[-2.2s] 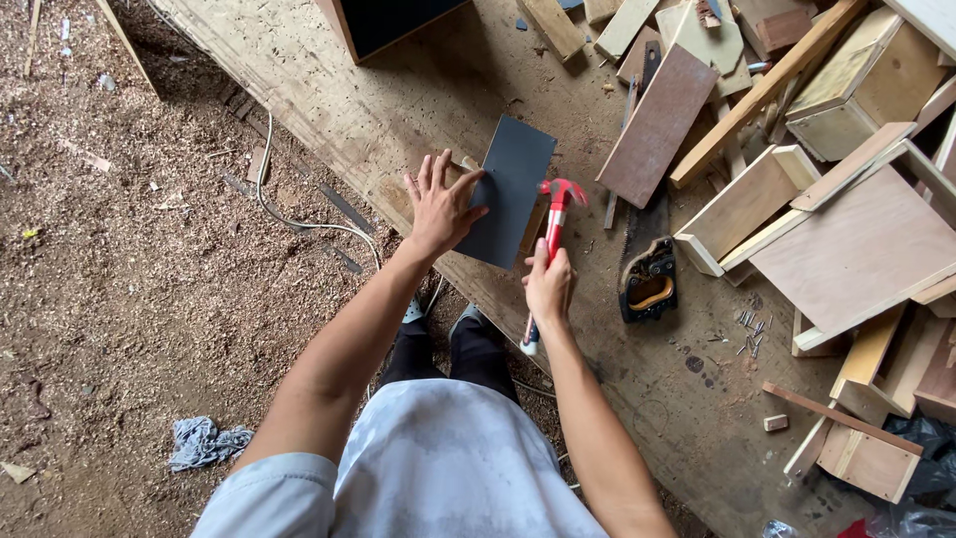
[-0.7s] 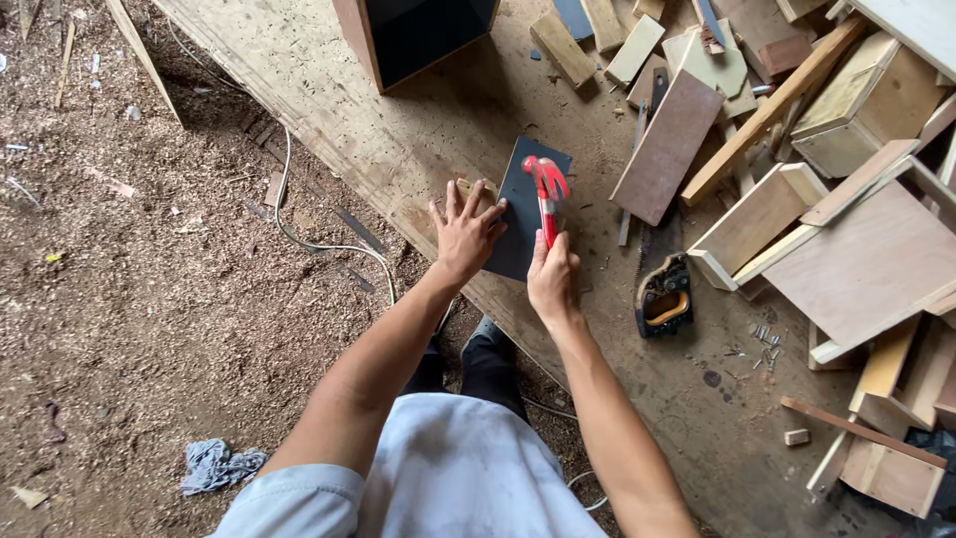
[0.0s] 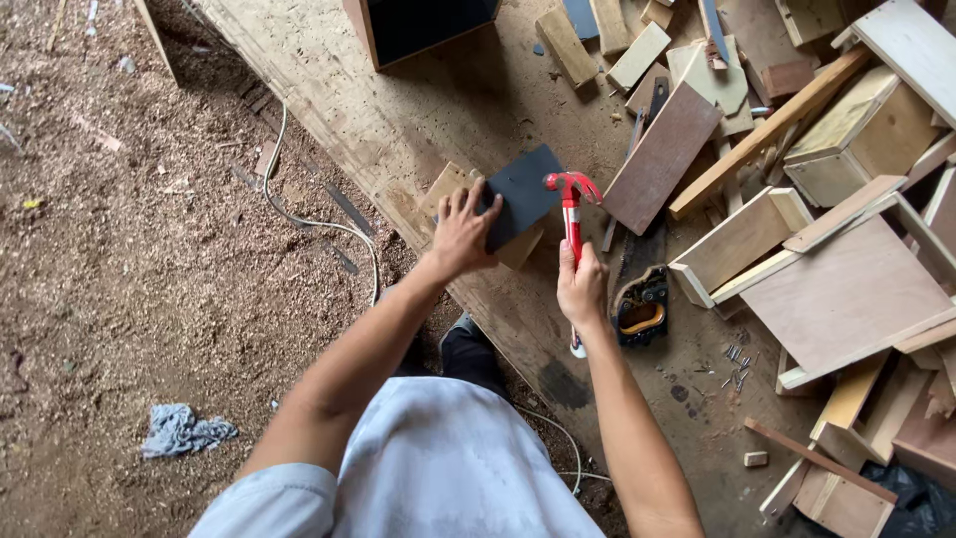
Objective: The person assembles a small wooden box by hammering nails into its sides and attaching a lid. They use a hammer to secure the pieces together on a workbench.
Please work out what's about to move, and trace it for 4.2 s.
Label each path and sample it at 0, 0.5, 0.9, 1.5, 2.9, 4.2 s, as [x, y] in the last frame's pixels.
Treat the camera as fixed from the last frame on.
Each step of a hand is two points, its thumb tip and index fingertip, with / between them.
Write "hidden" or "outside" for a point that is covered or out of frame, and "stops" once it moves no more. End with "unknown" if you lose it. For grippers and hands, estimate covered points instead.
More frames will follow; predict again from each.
red claw hammer: [574, 244] [543, 222] [548, 212] [539, 209] [520, 170] [514, 173]
plywood panel with gray and brown faces: [502, 205] [494, 203] [497, 204] [489, 202] [439, 172] [444, 205]
left hand: [491, 268]/[497, 196] [484, 262]/[491, 192] [488, 265]/[493, 192] [491, 225]/[486, 197] [458, 178]/[427, 159] [486, 199]/[434, 180]
right hand: [565, 241]/[569, 259] [537, 226]/[551, 230] [540, 217]/[554, 224] [536, 211]/[550, 219] [503, 184]/[517, 182] [496, 190]/[516, 190]

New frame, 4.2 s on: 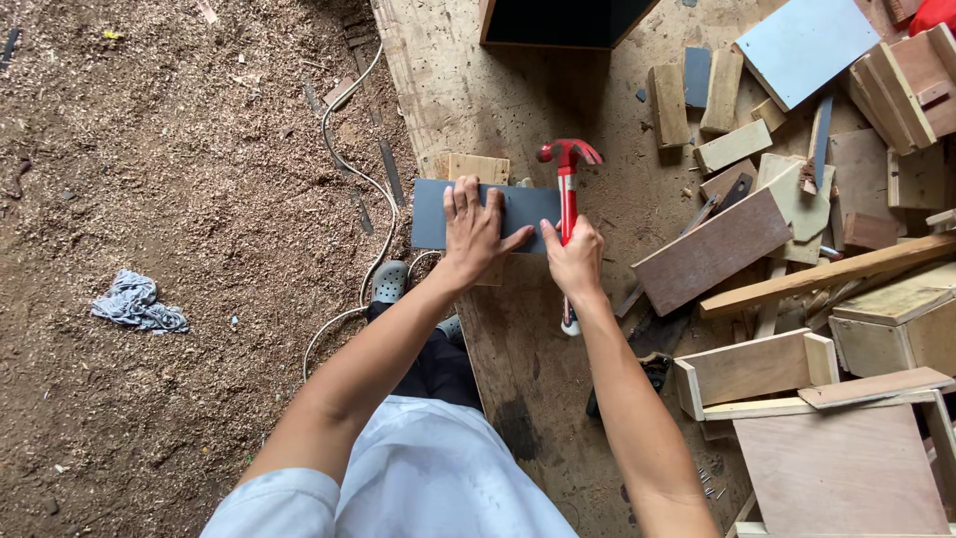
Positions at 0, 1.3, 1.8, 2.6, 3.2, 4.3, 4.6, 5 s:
red claw hammer: [568, 218] [518, 257] [535, 251] [569, 236] [557, 232] [572, 235] [574, 249] [561, 244]
left hand: [529, 231]/[490, 190] [497, 243]/[497, 202] [503, 236]/[496, 199] [503, 238]/[494, 199] [502, 237]/[493, 199] [500, 242]/[495, 204] [494, 255]/[497, 210] [492, 254]/[495, 210]
right hand: [543, 225]/[561, 235] [513, 261]/[527, 271] [520, 254]/[532, 257] [562, 240]/[563, 247] [553, 242]/[560, 248] [565, 247]/[575, 253] [569, 257]/[580, 260] [558, 251]/[569, 263]

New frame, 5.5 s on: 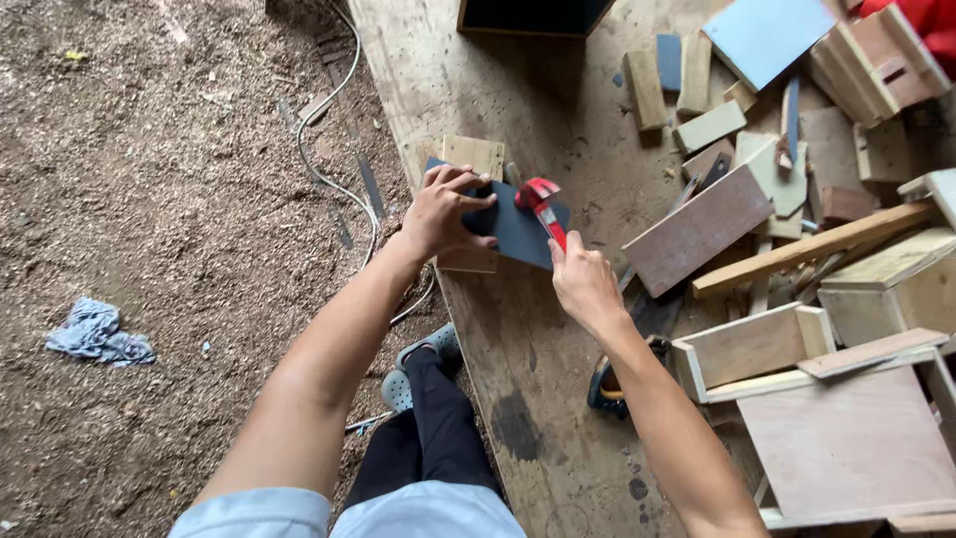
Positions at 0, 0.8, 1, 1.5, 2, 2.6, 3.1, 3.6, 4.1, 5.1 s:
red claw hammer: [557, 236] [559, 243] [587, 218] [548, 280] [573, 353] [533, 367] [528, 378] stops
plywood panel with gray and brown faces: [496, 215] [501, 223] [500, 212] [500, 211] [479, 225] [457, 169] [484, 249] [496, 288] [512, 301] [625, 143]
plywood box with dark interior: [532, 15] [532, 15] [532, 15] [532, 15] [532, 15] [532, 15] [532, 15] [532, 15] outside [584, 159]
left hand: [493, 242]/[493, 199] [492, 244]/[496, 200] [493, 245]/[496, 202] [489, 218]/[501, 202] [475, 268]/[505, 199] [412, 124]/[496, 166] [462, 203]/[506, 258] [420, 25]/outside [458, 48]/outside [506, 252]/[492, 145]
right hand: [556, 240]/[573, 245] [554, 237]/[570, 245] [569, 228]/[580, 237] [542, 286]/[556, 289] [568, 341]/[565, 358] [534, 350]/[541, 364] [490, 287]/[501, 263] [495, 324]/[505, 306] [514, 331]/[526, 313] [649, 175]/[654, 160]

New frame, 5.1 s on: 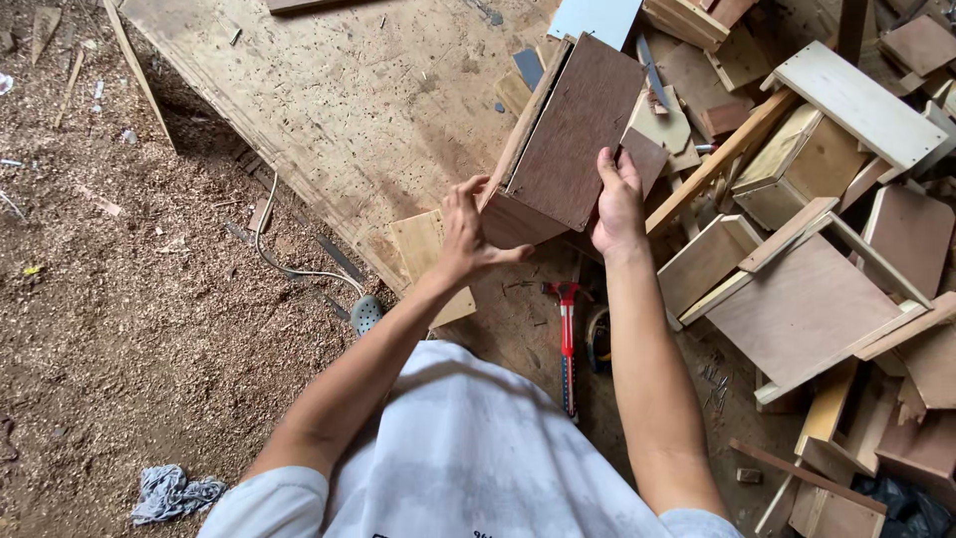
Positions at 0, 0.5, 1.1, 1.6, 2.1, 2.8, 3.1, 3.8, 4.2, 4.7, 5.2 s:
plywood panel with gray and brown faces: [577, 131] [582, 131] [585, 125] [583, 121] [587, 121] [591, 119] [598, 123] [598, 134] [598, 142] [600, 137] [610, 130]
plywood box with dark interior: [556, 157] [556, 154] [559, 147] [559, 139] [561, 135] [569, 131] [589, 133] [597, 143] [604, 157] [665, 163] [737, 164]
pale rectangular wood block: [432, 266] [442, 268] [428, 246] [438, 246] stops
left hand: [530, 249]/[483, 178] [474, 264]/[432, 222] [464, 230]/[424, 189] [536, 149]/[542, 108] [540, 150]/[549, 109] [536, 148]/[547, 109] [540, 149]/[551, 112] [549, 156]/[568, 130] [552, 142]/[576, 109] [568, 130]/[566, 99] [565, 132]/[566, 102]
right hand: [606, 148]/[601, 133] [612, 147]/[602, 135] [615, 145]/[606, 131] [617, 143]/[610, 132] [621, 142]/[607, 136] [624, 170]/[636, 136] [615, 180]/[636, 136] [609, 189]/[636, 149] [610, 184]/[641, 151] [609, 181]/[631, 152] [616, 186]/[638, 158]

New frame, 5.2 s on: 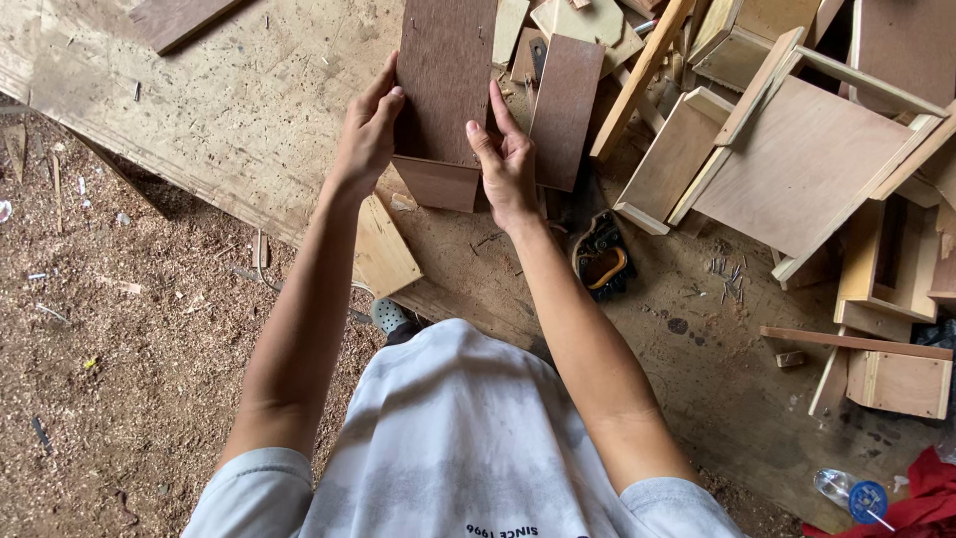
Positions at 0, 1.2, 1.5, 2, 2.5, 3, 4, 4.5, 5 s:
red claw hammer: [546, 280] [546, 280] [546, 280] [546, 280] [546, 280] [547, 284] [557, 154] [530, 108] [534, 99]
plywood panel with gray and brown faces: [444, 67] [430, 73] [433, 73] [433, 74] [432, 77] [434, 92] [438, 97] [433, 71] [439, 57]
left hand: [396, 92]/[394, 55] [395, 2]/outside outside outside [458, 179]/[457, 169] [457, 162]/[457, 163] [468, 158]/[463, 149] [472, 166]/[464, 147] [473, 171]/[467, 149]
right hand: [469, 130]/[492, 84] [453, 148]/[477, 101] [456, 144]/[477, 95] [454, 145]/[483, 99] [464, 132]/[468, 112] [533, 275]/[550, 258] [551, 155]/[566, 150] [526, 122]/[559, 111] [509, 120]/[559, 95]

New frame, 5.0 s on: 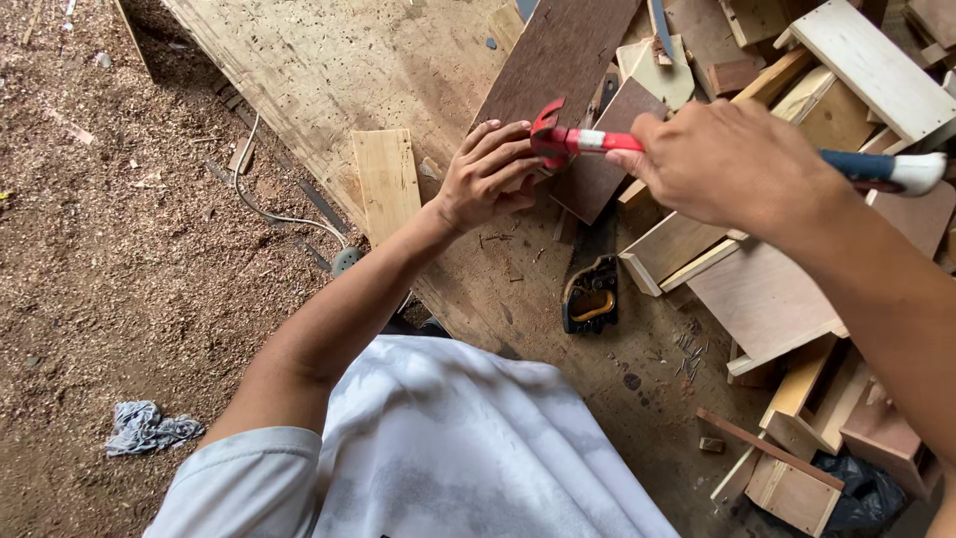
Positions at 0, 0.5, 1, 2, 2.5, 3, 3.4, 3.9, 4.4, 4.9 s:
red claw hammer: [672, 151] [654, 149] [600, 130] [589, 125] [584, 132] [602, 132] [519, 194] [496, 221] [484, 228] [459, 216]
plywood box with dark interior: [544, 85] [541, 85] [535, 93] [535, 83] [532, 81] [521, 76] [527, 72] [535, 88] [525, 85] [516, 84]
left hand: [529, 179]/[538, 158] [533, 186]/[542, 157] [473, 124]/[465, 78] [512, 120]/[508, 86] [514, 122]/[511, 89] [508, 120]/[506, 88] [509, 123]/[509, 91] [508, 142]/[518, 118] [503, 152]/[511, 123] [496, 155]/[507, 123]
right hand: [618, 155]/[666, 153] [625, 159]/[665, 163] [564, 122]/[586, 140] [558, 126]/[579, 144] [555, 135]/[575, 150] [604, 133]/[589, 153] [530, 191]/[519, 216] [520, 215]/[495, 230] [508, 230]/[482, 240] [486, 219]/[463, 232]

